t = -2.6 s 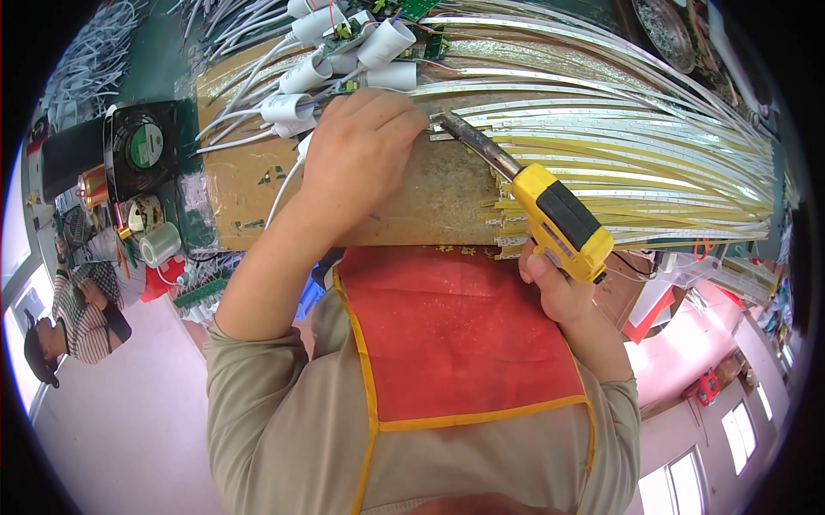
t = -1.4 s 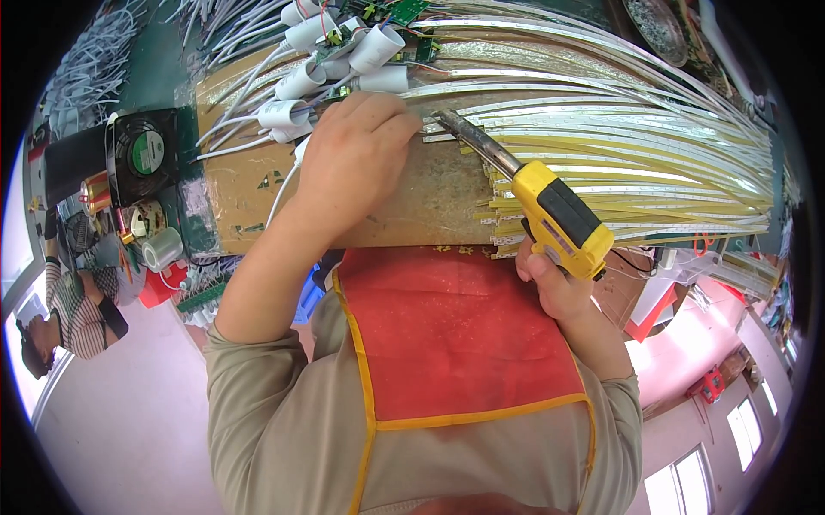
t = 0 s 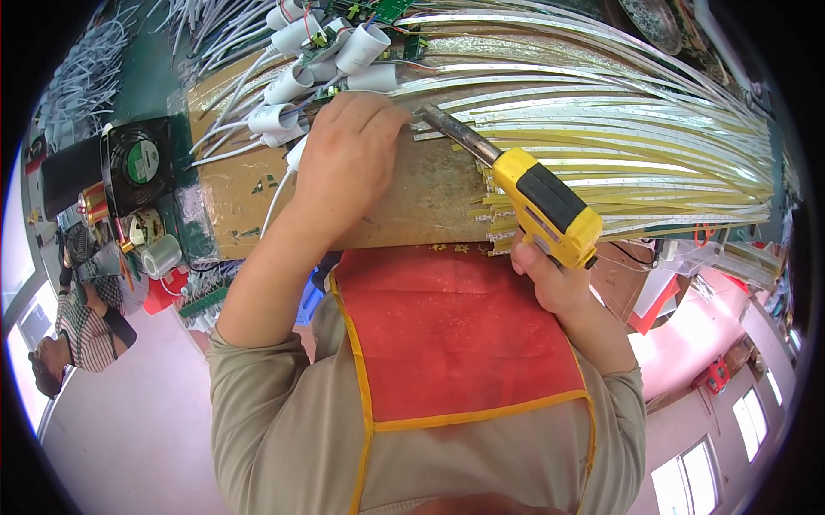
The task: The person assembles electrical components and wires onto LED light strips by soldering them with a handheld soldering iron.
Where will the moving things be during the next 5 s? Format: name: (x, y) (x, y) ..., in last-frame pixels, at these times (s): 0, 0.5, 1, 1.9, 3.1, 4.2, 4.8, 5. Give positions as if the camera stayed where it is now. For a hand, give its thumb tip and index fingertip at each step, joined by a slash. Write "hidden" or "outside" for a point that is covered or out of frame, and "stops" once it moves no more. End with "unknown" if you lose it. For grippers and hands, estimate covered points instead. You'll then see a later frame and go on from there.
yellow soldering gun: (531, 189) (546, 195) (547, 195) (545, 196) (572, 199) (605, 204) (618, 202) (631, 206)
white cap with cable and circuit board: (297, 154) (296, 156) (298, 154) (299, 155) (299, 154) (296, 156) (318, 136) (278, 67)
thin white LED strip: (586, 108) (586, 108) (586, 108) (586, 108) (586, 108) (586, 108) (617, 98) (621, 78)
left hand: (389, 133)/(404, 115) (392, 133)/(405, 117) (392, 134)/(404, 118) (403, 121)/(405, 115) (405, 118)/(403, 116) (406, 129)/(407, 109) (311, 164)/(328, 135) (270, 95)/(283, 62)
right hand: (512, 251)/(517, 226) (520, 256)/(523, 225) (520, 254)/(525, 232) (519, 255)/(524, 228) (540, 258)/(542, 198) (571, 263)/(568, 196) (584, 256)/(579, 191) (593, 259)/(587, 192)

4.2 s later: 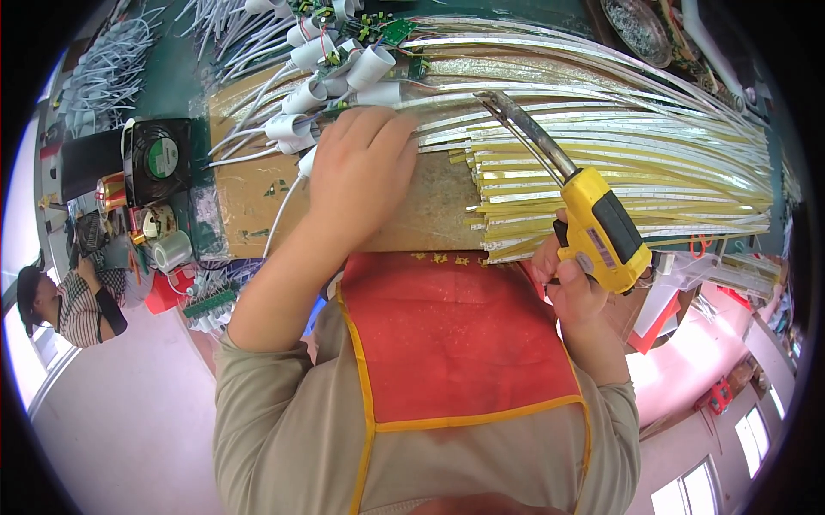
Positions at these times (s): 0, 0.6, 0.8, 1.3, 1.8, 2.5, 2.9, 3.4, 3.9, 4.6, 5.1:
yellow soldering gun: (594, 212) (607, 210) (620, 213) (612, 211) (610, 208) (604, 206) (608, 208) (592, 210) (592, 217) (580, 214) (569, 214)
white cap with cable and circuit board: (308, 162) (330, 145) (298, 79) (299, 75) stops
white cap with cable and circuit board: hidden hidden hidden hidden hidden hidden hidden (289, 193) (317, 185) (313, 186) (300, 191)
thin white LED strip: (593, 113) (602, 110) (602, 90) (600, 96) (600, 96) (600, 96) (600, 96) (600, 96) hidden hidden hidden
left hand: (409, 142)/(410, 124) (321, 170)/(338, 144) (289, 103)/(302, 75) (313, 44)/(332, 16) (281, 47)/(295, 30) (269, 13)/outside outside (366, 202)/(375, 168) (428, 199)/(434, 142) (419, 200)/(421, 142) (392, 175)/(400, 164)
right hand: (561, 268)/(560, 207) (574, 261)/(571, 202) (583, 264)/(578, 202) (580, 263)/(576, 202) (576, 257)/(576, 201) (572, 256)/(572, 200) (572, 258)/(573, 203) (559, 261)/(558, 204) (557, 268)/(557, 211) (547, 268)/(547, 209) (532, 270)/(535, 213)

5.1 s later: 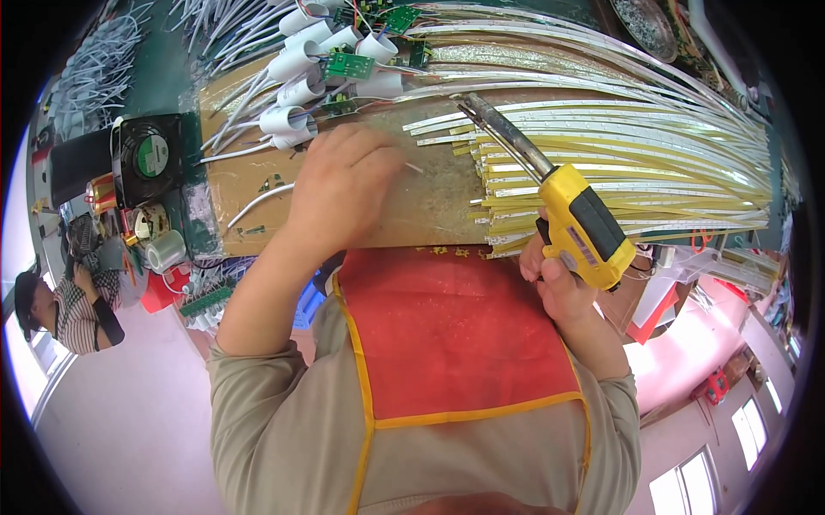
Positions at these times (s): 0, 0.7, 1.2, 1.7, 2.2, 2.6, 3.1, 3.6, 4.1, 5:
yellow soldering gun: (574, 209) (530, 207) (528, 206) (529, 205) (536, 205) (536, 205) (535, 205) (533, 205) (533, 206) (541, 205)
left hand: (391, 168)/(400, 157) (381, 146)/(392, 135) (382, 146)/(394, 137) (383, 147)/(394, 137) (383, 145)/(395, 136) (385, 150)/(393, 139) (383, 146)/(395, 135) stops
right hand: (537, 266)/(539, 207) (508, 263)/(511, 235) (508, 261)/(513, 227) (510, 260)/(515, 222) (515, 261)/(517, 214) stops

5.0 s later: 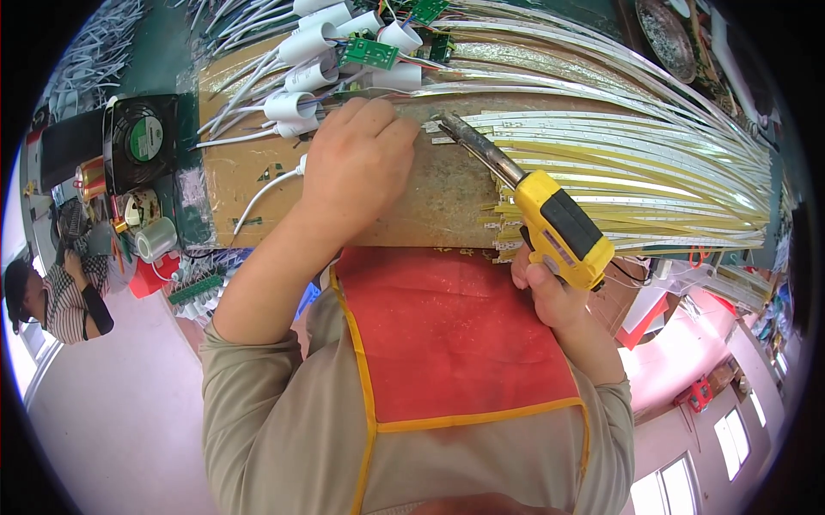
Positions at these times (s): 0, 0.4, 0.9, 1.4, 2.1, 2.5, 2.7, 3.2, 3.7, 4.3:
yellow soldering gun: (550, 212) (552, 214) (549, 215) (545, 213) (541, 209) (555, 212) (559, 215) (577, 219) (590, 221) (648, 227)
thin white LED strip: (596, 118) (596, 118) (596, 118) (596, 118) (596, 118) (596, 118) (596, 118) (596, 118) (596, 118) (632, 103)
right hand: (523, 269)/(527, 218) (523, 270)/(528, 218) (522, 271)/(527, 220) (520, 268)/(526, 224) (519, 264)/(524, 221) (527, 270)/(528, 214) (528, 272)/(530, 215) (540, 276)/(541, 216) (557, 278)/(554, 212) (610, 280)/(602, 206)

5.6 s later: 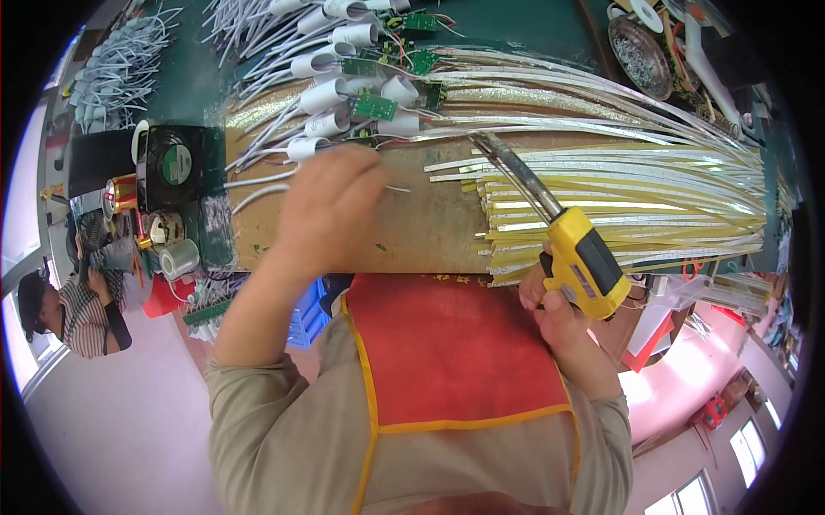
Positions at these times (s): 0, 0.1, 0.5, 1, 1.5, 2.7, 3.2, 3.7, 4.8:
yellow soldering gun: (577, 246) (567, 248) (544, 252) (532, 248) (534, 248) (538, 245) (539, 245) (540, 246) (534, 241)
white cap with cable and circuit board: (290, 188) (311, 200) (316, 205) (320, 203) (319, 203) hidden (320, 202) (317, 203) (323, 209)
left hand: (362, 181)/(383, 167) (386, 197)/(403, 179) (397, 190)/(412, 176) stops
right hand: (546, 300)/(543, 240) (534, 301)/(532, 245) (514, 301)/(520, 255) (511, 296)/(515, 260) (512, 296)/(516, 259) (516, 295)/(519, 249) (516, 294)/(519, 249) (516, 296)/(520, 250) (513, 289)/(519, 256)

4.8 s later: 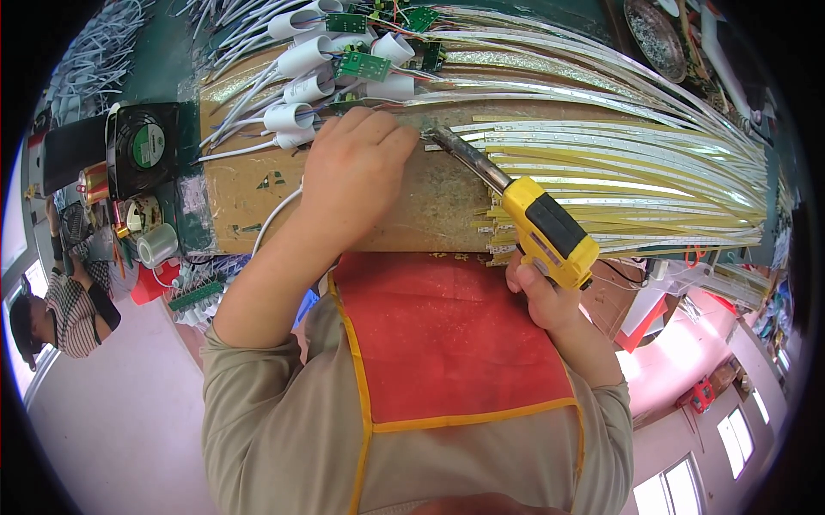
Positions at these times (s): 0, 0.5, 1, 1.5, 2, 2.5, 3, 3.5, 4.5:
yellow soldering gun: (536, 218) (543, 218) (546, 221) (545, 221) (543, 219) (542, 219) (549, 220) (564, 223) (595, 225)
right hand: (513, 269)/(520, 233) (518, 274)/(521, 224) (520, 276)/(523, 224) (519, 275)/(523, 225) (517, 273)/(522, 227) (517, 273)/(521, 234) (521, 275)/(524, 223) (529, 278)/(533, 220) (561, 280)/(561, 215)

